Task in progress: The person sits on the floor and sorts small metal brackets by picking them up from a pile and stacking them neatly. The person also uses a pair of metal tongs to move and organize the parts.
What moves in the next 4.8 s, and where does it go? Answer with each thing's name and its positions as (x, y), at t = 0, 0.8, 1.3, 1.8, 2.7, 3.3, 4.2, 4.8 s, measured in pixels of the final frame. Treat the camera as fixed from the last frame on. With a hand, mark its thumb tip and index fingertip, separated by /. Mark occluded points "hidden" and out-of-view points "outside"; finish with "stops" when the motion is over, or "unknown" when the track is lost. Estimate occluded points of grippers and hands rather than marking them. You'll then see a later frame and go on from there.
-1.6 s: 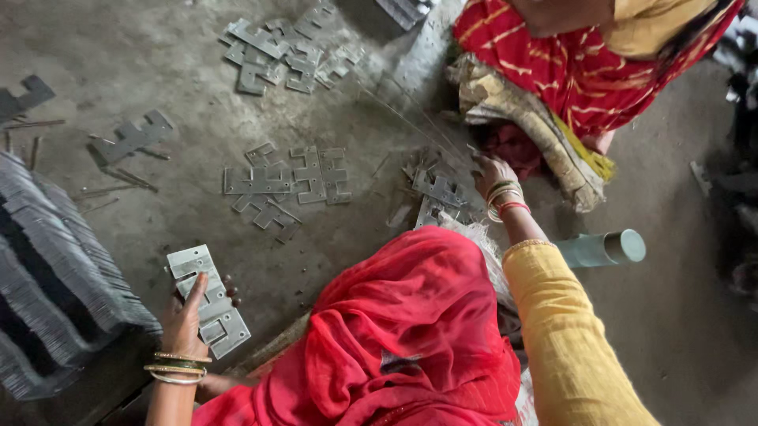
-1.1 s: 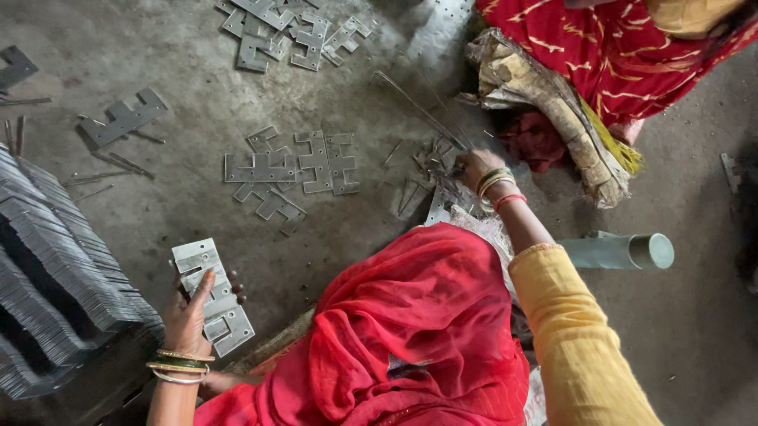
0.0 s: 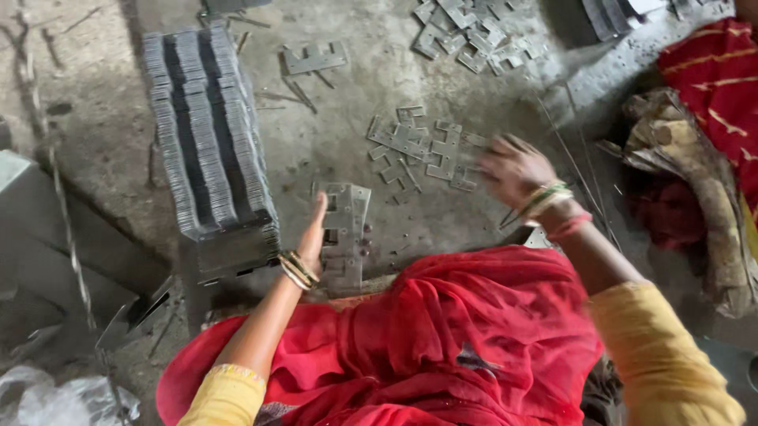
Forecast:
bunch of E-shaped metal brackets: (343, 237) (335, 229) (337, 226) (335, 220) (327, 212) (272, 181) (303, 183) (336, 178)
E-shaped metal bracket: (539, 239) hidden hidden (551, 231) (529, 174) (473, 189) (395, 209) hidden
left hand: (320, 193)/(354, 206) (317, 194)/(347, 201) (317, 192)/(349, 203) (310, 187)/(341, 193) (300, 180)/(331, 182) (215, 162)/(271, 145) (257, 165)/(315, 166) (299, 171)/(335, 169)
right hand: (483, 178)/(474, 165) (574, 223)/(563, 217) (483, 225)/(492, 218) (548, 192)/(549, 189) (526, 178)/(532, 174) (329, 195)/(325, 179) (405, 224)/(398, 202) (398, 168)/(394, 154)

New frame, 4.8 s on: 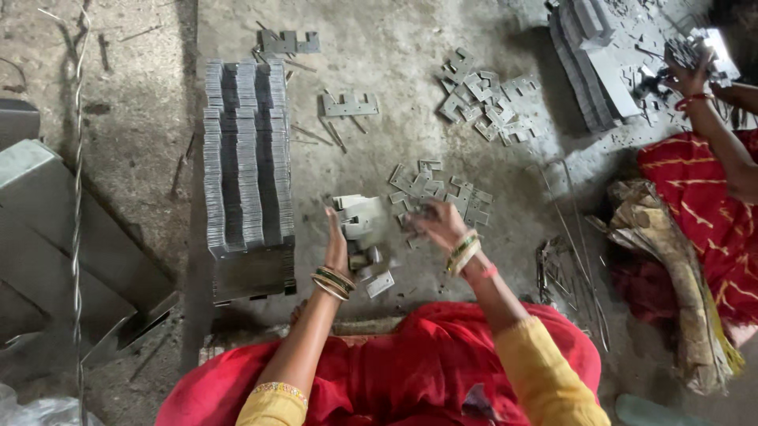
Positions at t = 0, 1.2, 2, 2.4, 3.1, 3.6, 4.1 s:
bunch of E-shaped metal brackets: (359, 225) (343, 229) (344, 230) (343, 232) (341, 229) (344, 232) (346, 236)
E-shaped metal bracket: (417, 183) (364, 252) hidden hidden hidden hidden hidden
E-shaped metal bracket: (429, 174) (429, 174) (429, 174) (429, 174) (429, 174) (404, 189) hidden
left hand: (328, 213)/(356, 216) (354, 217)/(355, 212) (332, 206)/(339, 205) (329, 206)/(339, 212) (313, 207)/(336, 204) (324, 208)/(350, 213) (317, 207)/(352, 212)
right hand: (416, 223)/(414, 209) (369, 252)/(372, 244) (430, 251)/(443, 240) (400, 224)/(425, 206) (403, 199)/(417, 193) (408, 203)/(416, 191) (433, 207)/(457, 186)

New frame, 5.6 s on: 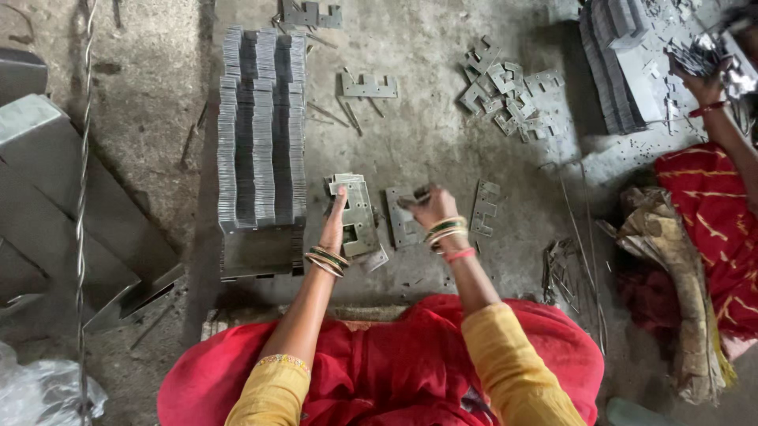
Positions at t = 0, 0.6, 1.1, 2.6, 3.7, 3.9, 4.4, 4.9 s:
bunch of E-shaped metal brackets: (355, 215) (360, 214) (355, 215) (356, 220) (364, 215) (368, 215) (376, 218) (398, 268)
E-shaped metal bracket: (486, 208) (486, 208) (486, 208) (486, 208) (450, 213) (446, 202) (421, 226) hidden
left hand: (342, 192)/(351, 190) (342, 185)/(359, 187) (338, 183)/(354, 187) (326, 188)/(369, 198) (330, 181)/(374, 194) (338, 182)/(376, 191) (389, 223)/(384, 214) (381, 279)/(384, 272)
right hand: (404, 202)/(421, 198) (375, 246)/(374, 240) (489, 253)/(492, 251) (419, 208)/(437, 198) (455, 232)/(460, 212) (450, 216)/(453, 211) (420, 242)/(410, 221) (392, 286)/(400, 253)

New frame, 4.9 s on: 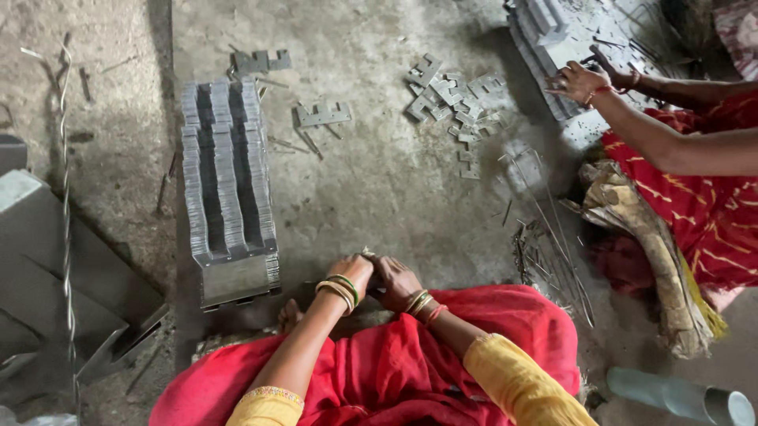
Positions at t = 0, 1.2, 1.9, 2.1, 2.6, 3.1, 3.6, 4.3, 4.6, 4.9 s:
bunch of E-shaped metal brackets: (371, 270) (353, 260) (305, 230) (238, 254) (249, 242) hidden hidden hidden hidden hidden
metal wire tongs: (550, 231) (550, 231) (550, 231) (550, 231) (550, 231) (550, 231) (550, 231) (553, 196) (522, 132) (488, 114)
left hand: (357, 283)/(360, 277) (331, 229)/(341, 238) (130, 210)/(162, 204) (145, 212)/(170, 216) (160, 210)/(188, 229) (198, 203)/(186, 200) (209, 204)/(196, 208) (227, 197)/(227, 209) (349, 227)/(334, 213) (358, 230)/(340, 217)
right hand: (368, 287)/(369, 255) (369, 280)/(366, 249) (315, 254)/(328, 227) (259, 267)/(253, 238) (247, 260)/(266, 199) (334, 244)/(350, 205) (573, 272)/(585, 262) (562, 252)/(573, 239) (513, 158)/(515, 157) (478, 148)/(482, 147)

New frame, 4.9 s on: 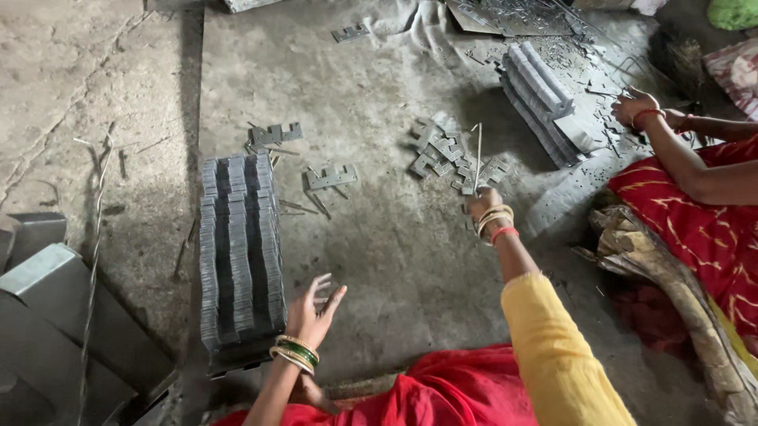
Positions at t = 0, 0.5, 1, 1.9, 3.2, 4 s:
metal wire tongs: (477, 166) (494, 225) (489, 221) (477, 287) (404, 229) (312, 182)
pile of E-shaped metal brackets: (452, 154) (452, 154) (452, 154) (359, 223) (357, 216) (375, 217)
left hand: (344, 290)/(329, 276) (351, 297)/(333, 279) (354, 297)/(338, 278) (354, 300)/(339, 279) (350, 301)/(335, 282) (351, 306)/(338, 283)
right hand: (470, 198)/(475, 198) (500, 259)/(505, 249) (489, 263)/(500, 252) (513, 349)/(516, 322) (450, 281)/(453, 263) (343, 209)/(343, 189)

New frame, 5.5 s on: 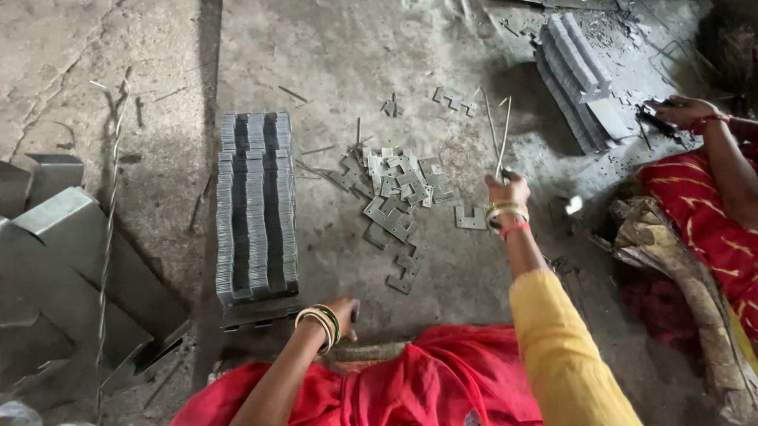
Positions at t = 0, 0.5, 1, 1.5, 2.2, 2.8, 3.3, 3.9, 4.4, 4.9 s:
metal wire tongs: (497, 142) (457, 212) (410, 212) (516, 263) (564, 264) (557, 258) (494, 196) (562, 216) (644, 312) (687, 420)
pile of E-shaped metal brackets: (397, 189) (397, 189) (394, 193) (418, 216) stops
left hand: (352, 338)/(351, 318) (350, 342)/(348, 324) (354, 343)/(361, 345) (367, 334)/(370, 311) (362, 324)/(366, 298) (367, 328)/(371, 298) (366, 329)/(368, 297) (363, 327)/(367, 293) (361, 328)/(367, 297) (355, 329)/(362, 298)
right hand: (488, 177)/(505, 172) (474, 271)/(481, 249) (436, 249)/(440, 227) (541, 318)/(549, 294) (611, 348)/(608, 335) (581, 313)/(580, 301) (497, 248)/(511, 235) (578, 290)/(591, 270) (693, 401)/(682, 383) outside

